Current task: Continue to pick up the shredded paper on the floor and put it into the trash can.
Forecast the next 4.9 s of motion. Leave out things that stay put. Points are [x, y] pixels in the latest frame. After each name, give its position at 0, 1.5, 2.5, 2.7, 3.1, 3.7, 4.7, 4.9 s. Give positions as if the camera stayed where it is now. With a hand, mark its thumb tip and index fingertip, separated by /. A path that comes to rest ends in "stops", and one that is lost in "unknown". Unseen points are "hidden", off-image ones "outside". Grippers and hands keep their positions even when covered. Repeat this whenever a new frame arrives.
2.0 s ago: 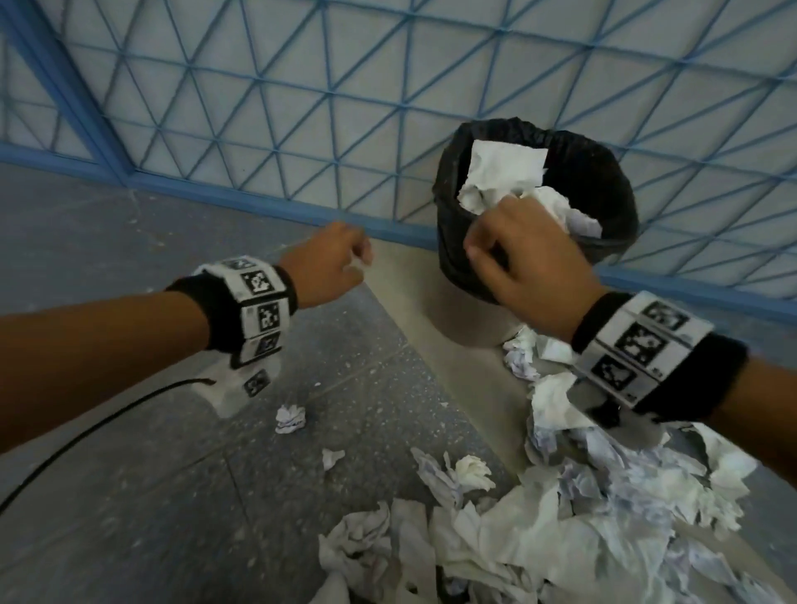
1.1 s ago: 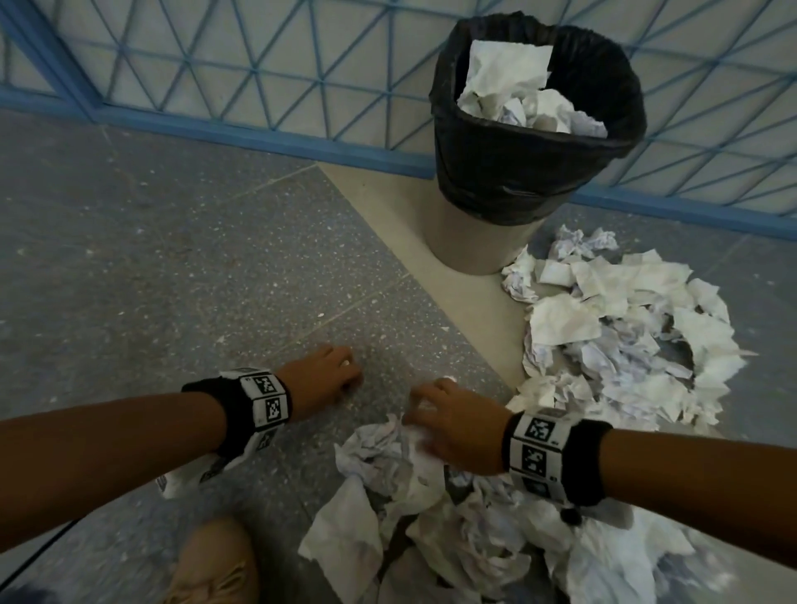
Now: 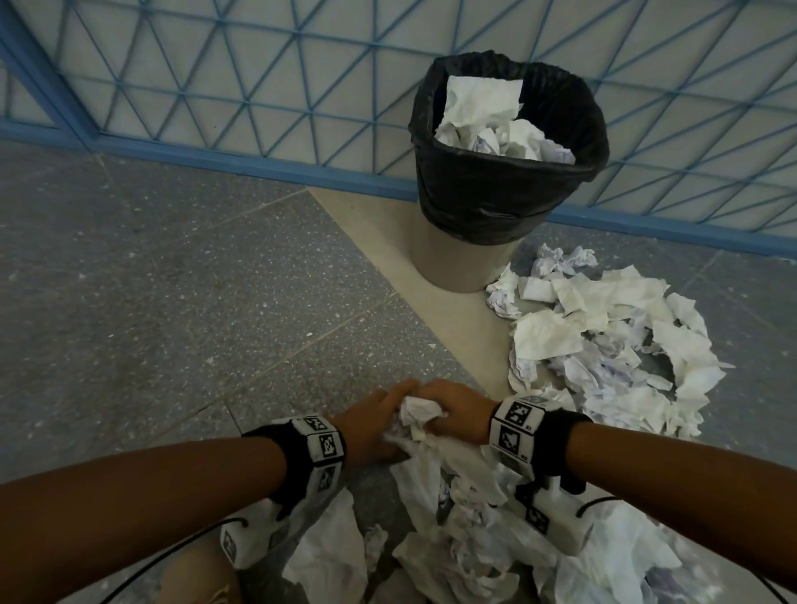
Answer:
bunch of crumpled white paper: [417, 417] [492, 128] hidden hidden hidden hidden hidden hidden
bunch of crumpled white paper: [463, 536] [463, 536] [463, 536] [463, 536] [443, 544] [411, 539] [542, 78] [513, 119]
left hand: [413, 457]/[415, 378] [471, 113]/[481, 84] [435, 511]/[456, 466] [424, 487]/[442, 471] [378, 487]/[385, 476] [356, 549]/[403, 539] [519, 64]/[494, 34] [501, 110]/[486, 97]
right hand: [417, 430]/[407, 410] [526, 135]/[511, 133] [481, 482]/[440, 430] [474, 443]/[453, 421] [485, 502]/[436, 494] [453, 552]/[424, 526] [560, 63]/[579, 30] [504, 150]/[514, 135]

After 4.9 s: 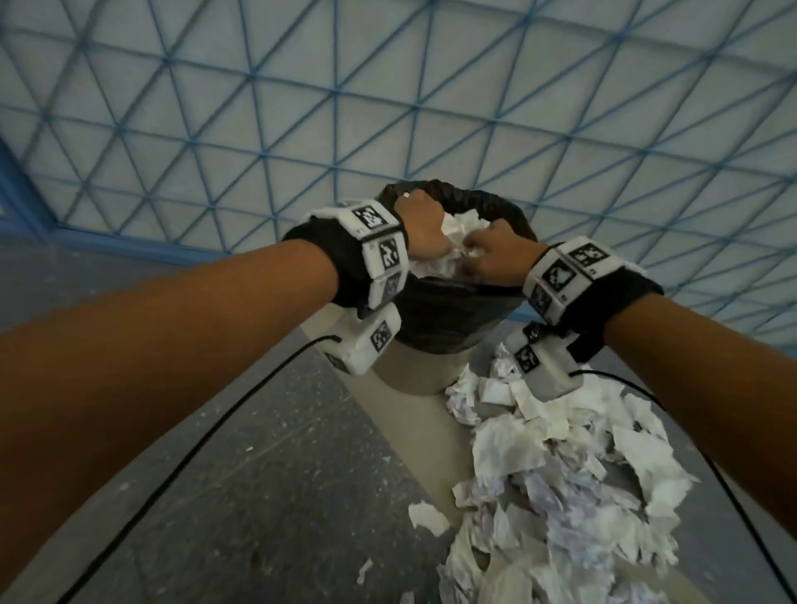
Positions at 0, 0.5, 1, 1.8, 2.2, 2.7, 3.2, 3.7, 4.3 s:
bunch of crumpled white paper: hidden hidden hidden outside outside [426, 533] [437, 531] [438, 515] [436, 521]
left hand: [444, 235]/[432, 221] [446, 247]/[442, 241] [436, 245]/[429, 247] outside outside [380, 519]/[399, 494] [429, 562]/[431, 507] [406, 523]/[417, 520] [421, 570]/[430, 523]
right hand: [449, 269]/[460, 252] [465, 262]/[477, 247] [503, 250]/[486, 238] outside outside [493, 525]/[463, 481] [450, 587]/[438, 531] [466, 516]/[458, 455] [458, 503]/[467, 481]

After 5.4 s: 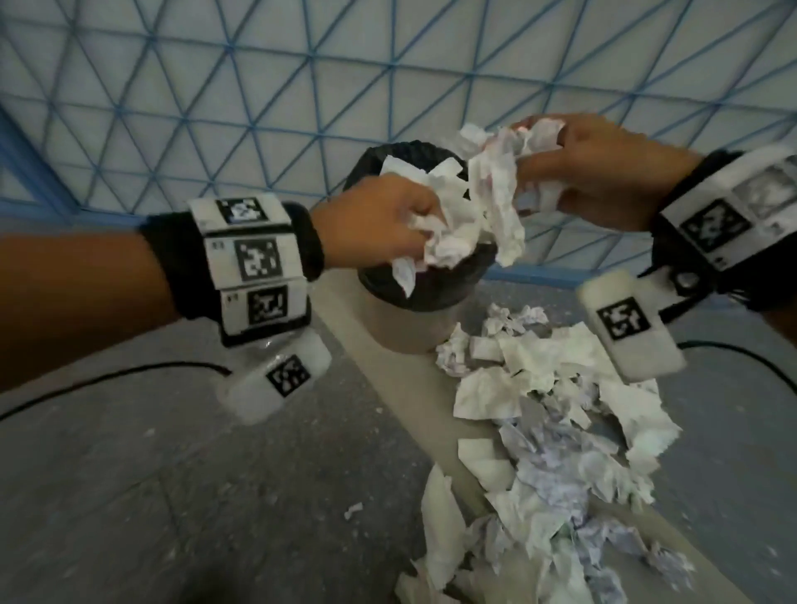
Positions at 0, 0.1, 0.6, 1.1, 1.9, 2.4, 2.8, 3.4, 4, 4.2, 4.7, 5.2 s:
bunch of crumpled white paper: [479, 199] [470, 167] [409, 195] [411, 199] [459, 218] [459, 218] [459, 218] [459, 218] hidden hidden hidden hidden
bunch of crumpled white paper: [486, 361] [486, 361] [486, 361] [486, 361] [486, 361] [506, 359] [490, 368] [502, 341] [443, 190] [440, 204] [426, 203] [432, 207]
left hand: [445, 247]/[442, 238] [447, 178]/[449, 170] [415, 190]/[413, 178] [391, 200]/[402, 189] [459, 172]/[463, 186] [476, 364]/[496, 342] [473, 380]/[477, 369] [489, 324]/[495, 312] [414, 151]/[421, 134] [415, 202]/[426, 190] [408, 184]/[407, 166] [414, 224]/[412, 230]
right hand: [490, 184]/[482, 155] [479, 164]/[487, 140] [436, 237]/[430, 236] [445, 219]/[425, 224] [539, 224]/[541, 234] [552, 351]/[538, 327] [489, 332]/[491, 322] [546, 256]/[551, 262] [498, 165]/[501, 158] [452, 194]/[454, 176] [445, 212]/[442, 210] [422, 212]/[438, 227]

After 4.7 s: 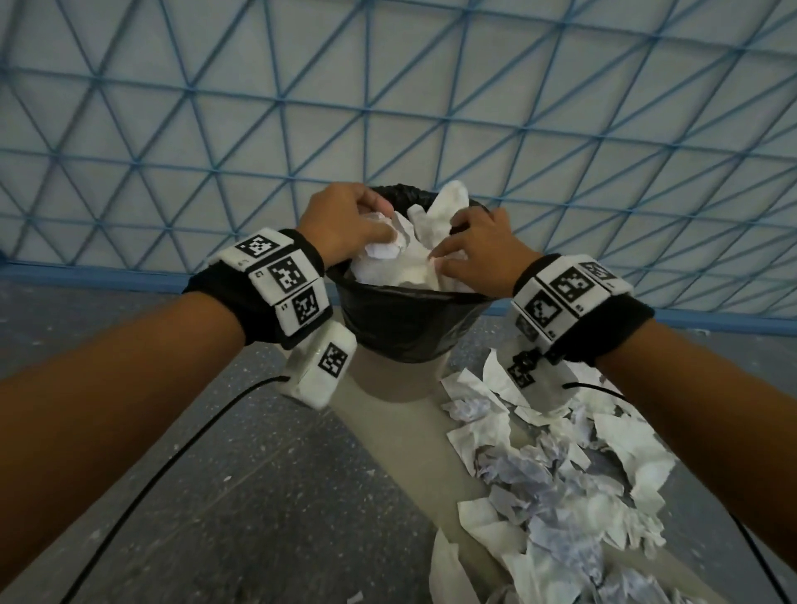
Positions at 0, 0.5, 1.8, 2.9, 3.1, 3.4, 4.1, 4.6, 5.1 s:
bunch of crumpled white paper: [479, 408] [479, 408] [493, 414] [412, 246] stops
bunch of crumpled white paper: hidden hidden [585, 397] [585, 397] [585, 397] [585, 397] [588, 381] [556, 405] [521, 407]
left hand: [395, 232]/[393, 213] [402, 272]/[398, 277] [469, 433]/[479, 425] [399, 256]/[385, 239] [393, 260]/[383, 253] [395, 252]/[381, 258] [552, 387]/[564, 371] [535, 412]/[556, 377] [508, 399]/[510, 390]
right hand: [435, 259]/[430, 256] [410, 260]/[425, 272] [510, 412]/[501, 391] [435, 262]/[427, 261] [425, 260]/[427, 266] [427, 249]/[429, 265] [609, 390]/[618, 361] [586, 411]/[569, 391] [556, 412]/[549, 413]

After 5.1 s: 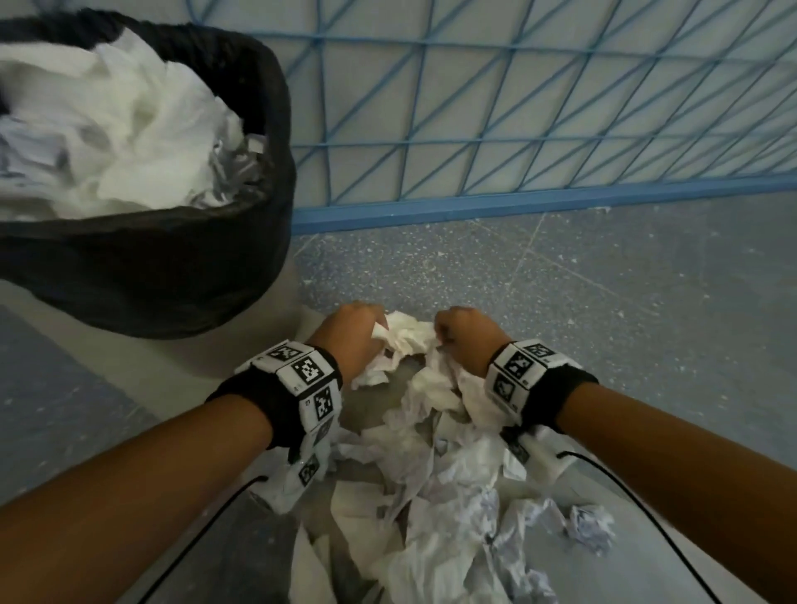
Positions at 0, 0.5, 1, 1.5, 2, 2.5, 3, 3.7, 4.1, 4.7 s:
bunch of crumpled white paper: [406, 339] [369, 376] [380, 378] [137, 121] [122, 135] [102, 116] [107, 143] [135, 136] stops
bunch of crumpled white paper: hidden hidden [464, 378] [464, 378] [464, 378] [464, 378] [464, 378] [435, 368] [359, 407] [333, 450]
left hand: [380, 338]/[384, 324] [359, 449]/[346, 389] [359, 396]/[364, 377] outside outside/[7, 22] [67, 154]/[47, 167] outside [145, 381]/[145, 366] [294, 464]/[311, 458] [304, 482]/[342, 411]
right hand: [444, 339]/[437, 341] [409, 393]/[397, 369] [436, 272]/[447, 259] [148, 70]/[162, 42] [71, 135]/[45, 79] [8, 117]/[76, 125] outside/[69, 129] [414, 394]/[427, 357] [364, 401]/[370, 389] [365, 478]/[359, 442]

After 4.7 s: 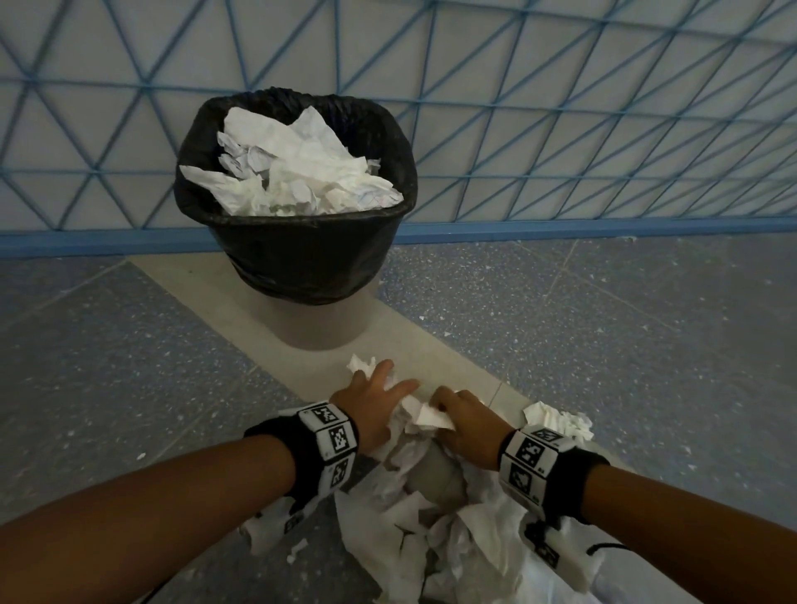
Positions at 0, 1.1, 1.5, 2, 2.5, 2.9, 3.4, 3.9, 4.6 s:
bunch of crumpled white paper: [408, 408] [320, 76] [312, 165] [310, 169] [312, 165] [312, 165] [312, 165] [312, 165] hidden
bunch of crumpled white paper: hidden [439, 439] [439, 439] [439, 439] [439, 439] [472, 459] [401, 446] [402, 482] [402, 159]
left hand: [386, 430]/[415, 380] [288, 74]/[255, 34] [246, 187]/[253, 183] [263, 160]/[272, 148] [428, 390]/[471, 378] [430, 449]/[441, 434] [376, 402]/[405, 391] [376, 537]/[391, 470] [389, 186]/[372, 142]
right hand: [434, 430]/[428, 405] [328, 61]/[340, 91] [354, 165]/[364, 146] [305, 135]/[329, 166] [536, 404]/[527, 370] [523, 429]/[517, 411] [443, 458]/[433, 430] [424, 510]/[405, 443] [449, 163]/[451, 146]

